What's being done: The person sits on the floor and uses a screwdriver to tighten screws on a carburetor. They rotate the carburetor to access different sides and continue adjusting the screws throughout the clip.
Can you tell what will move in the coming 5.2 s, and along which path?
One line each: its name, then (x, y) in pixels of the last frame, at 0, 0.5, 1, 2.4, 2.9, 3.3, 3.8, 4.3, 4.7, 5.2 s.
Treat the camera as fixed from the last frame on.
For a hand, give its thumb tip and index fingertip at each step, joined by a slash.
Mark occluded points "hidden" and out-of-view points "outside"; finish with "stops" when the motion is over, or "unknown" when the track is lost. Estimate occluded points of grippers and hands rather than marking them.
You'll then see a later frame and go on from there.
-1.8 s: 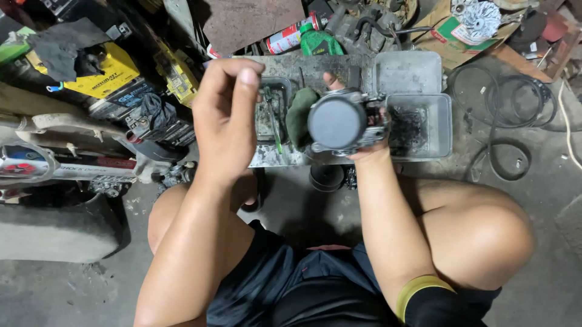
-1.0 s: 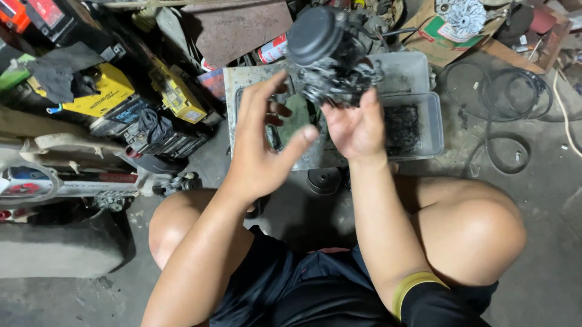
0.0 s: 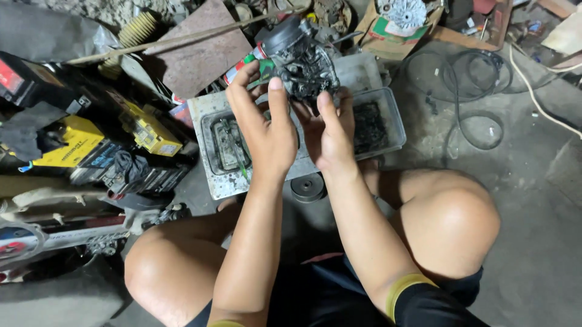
metal carburetor with round black cap: (300, 62) (290, 67) (254, 103) (214, 193) (185, 165) (241, 165) (234, 163) (171, 177) (174, 174) (174, 171)
left hand: (273, 84)/(257, 65) (277, 99)/(256, 73) (221, 110)/(257, 81) (168, 189)/(243, 155) (176, 148)/(195, 124) (183, 178)/(261, 124) (178, 188)/(244, 122) (158, 152)/(165, 133) (165, 154)/(172, 134) (167, 156)/(171, 133)
right hand: (322, 94)/(331, 93) (295, 110)/(337, 102) (231, 147)/(292, 134) (322, 128)/(333, 118) (329, 126)/(336, 115) (321, 130)/(325, 120) (318, 120)/(322, 113) (295, 106)/(294, 95) (283, 137)/(289, 122) (277, 152)/(269, 132)

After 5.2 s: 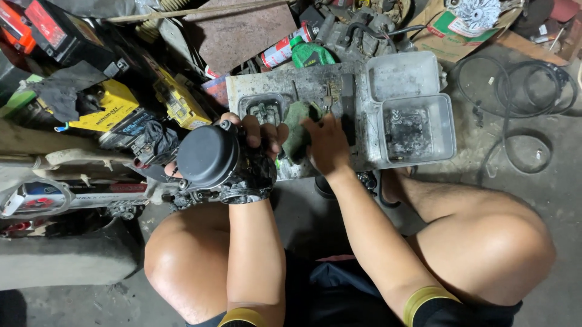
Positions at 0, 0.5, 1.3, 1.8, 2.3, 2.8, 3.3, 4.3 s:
metal carburetor with round black cap: (223, 163) (225, 163) (266, 186) (305, 209) (307, 214) (304, 207) (304, 191) (317, 140)
green rag: (299, 127) (313, 116) (327, 111) (334, 116) stops
screwdriver with black and red handle: (296, 94) (296, 94) (296, 94) (296, 94) (280, 113) (293, 110) (335, 71) (410, 108)
left hand: (217, 147)/(225, 122) (212, 148)/(220, 124) (229, 203)/(292, 146) (253, 227)/(332, 162) (252, 233)/(332, 171) (245, 222)/(324, 162) (247, 209)/(320, 149) (289, 136)/(306, 100)
right hand: (311, 147)/(307, 125) (326, 113)/(320, 100) (325, 126)/(325, 109) (298, 142)/(298, 133) (292, 138)/(293, 131) (321, 122)/(321, 113) (364, 88)/(367, 81) (452, 79)/(423, 73)

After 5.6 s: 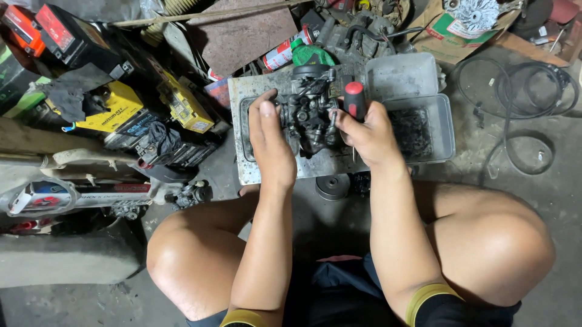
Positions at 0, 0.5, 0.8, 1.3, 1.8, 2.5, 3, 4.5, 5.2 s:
metal carburetor with round black cap: (311, 111) (321, 111) (329, 115) (335, 117) (336, 119) (348, 121) (328, 120) (308, 131) (351, 149)
screwdriver with black and red handle: (354, 111) (358, 105) (363, 101) (370, 101) (371, 102) (382, 108) (367, 112) (405, 101) (459, 110)
left hand: (264, 102)/(273, 89) (273, 111)/(275, 91) (289, 119)/(282, 93) (300, 126)/(283, 92) (340, 143)/(301, 98) (354, 148)/(312, 103) (322, 124)/(290, 89) (326, 146)/(302, 99) (347, 178)/(354, 103)
right hand: (334, 112)/(335, 112) (345, 105)/(348, 113) (351, 108)/(354, 113) (353, 112)/(349, 105) (344, 114)/(340, 107) (359, 117)/(351, 108) (358, 130)/(349, 111) (423, 72)/(407, 77) (460, 110)/(441, 103)

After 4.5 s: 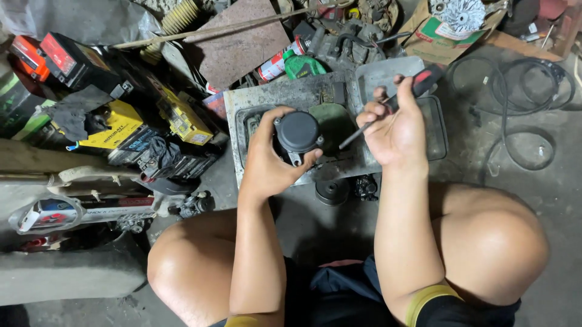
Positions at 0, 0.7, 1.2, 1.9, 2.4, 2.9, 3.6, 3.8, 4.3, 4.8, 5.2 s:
metal carburetor with round black cap: (298, 138) (342, 153) (344, 158) (351, 160) (372, 174) (364, 170) (352, 165) (351, 166) (347, 164) (342, 161) (341, 160)
screwdriver with black and red handle: (393, 104) (434, 112) (406, 118) (395, 128) (421, 128) (403, 149) (384, 158) (383, 156) (381, 156) (374, 147) (371, 146)
left hand: (316, 151)/(290, 107) (340, 182)/(342, 109) (341, 176)/(344, 121) (340, 183)/(350, 137) (382, 216)/(375, 149) (366, 188)/(367, 138) (359, 181)/(353, 141) (368, 193)/(354, 142) (352, 182)/(349, 141) (347, 179)/(341, 138) (343, 178)/(338, 138)
right hand: (408, 76)/(393, 81) (434, 112)/(417, 105) (382, 127)/(379, 117) (439, 139)/(466, 105) (477, 117)/(475, 94) (460, 142)/(443, 136) (454, 140)/(417, 155) (457, 134)/(420, 152) (444, 131)/(409, 150) (431, 116)/(400, 135) (431, 118)/(399, 134)

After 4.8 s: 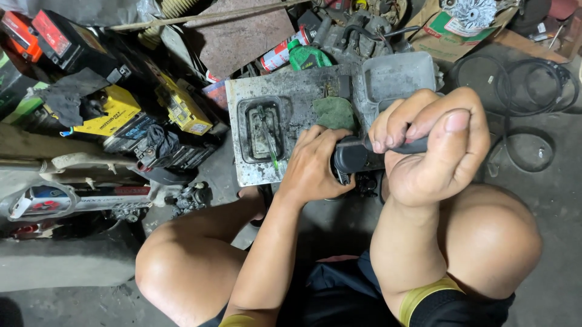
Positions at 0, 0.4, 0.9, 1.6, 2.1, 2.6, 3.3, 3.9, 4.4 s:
metal carburetor with round black cap: (348, 157) (347, 156) (343, 154) (348, 161) (345, 159) (329, 146) (338, 146) (354, 153) (352, 157)
screwdriver with black and red handle: (391, 145) (389, 144) (385, 136) (385, 148) (386, 138) (371, 136) (395, 124) (399, 129) (391, 132)
left hand: (352, 176)/(348, 133) (348, 175)/(345, 133) (346, 172)/(340, 132) (351, 180)/(348, 138) (348, 175)/(342, 136) (336, 162)/(321, 123) (344, 159)/(331, 123) (358, 167)/(350, 129) (356, 170)/(348, 132)
right hand: (457, 115)/(418, 133) (458, 116)/(418, 132) (441, 101)/(407, 120) (430, 120)/(401, 141) (438, 136)/(439, 113) (414, 143)/(439, 117) (458, 127)/(459, 91) (415, 134)/(454, 98) (404, 134)/(439, 96)

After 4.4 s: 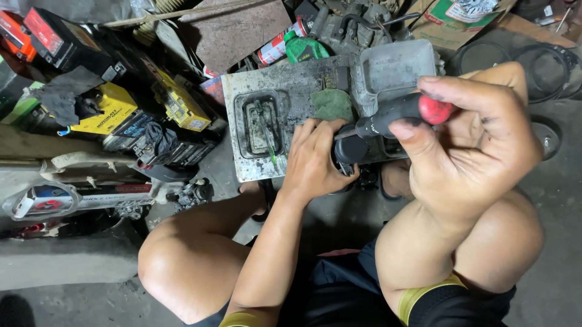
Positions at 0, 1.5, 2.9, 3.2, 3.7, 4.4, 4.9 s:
metal carburetor with round black cap: (349, 149) (355, 159) (360, 159) (352, 153) (351, 153) (343, 151) (345, 148)
screwdriver with black and red handle: (384, 122) (384, 121) (400, 122) (395, 123) (383, 128) (370, 131) (389, 110)
left hand: (354, 163)/(345, 124) (363, 174)/(352, 132) (366, 174)/(361, 131) (359, 171)/(351, 127) (354, 169)/(351, 126) (350, 165)/(344, 126) (354, 166)/(341, 118)
right hand: (397, 123)/(433, 83) (376, 123)/(414, 96) (405, 128)/(440, 100) (415, 133)/(446, 104) (424, 140)/(415, 115) (382, 139)/(396, 106) (426, 110)/(445, 84)

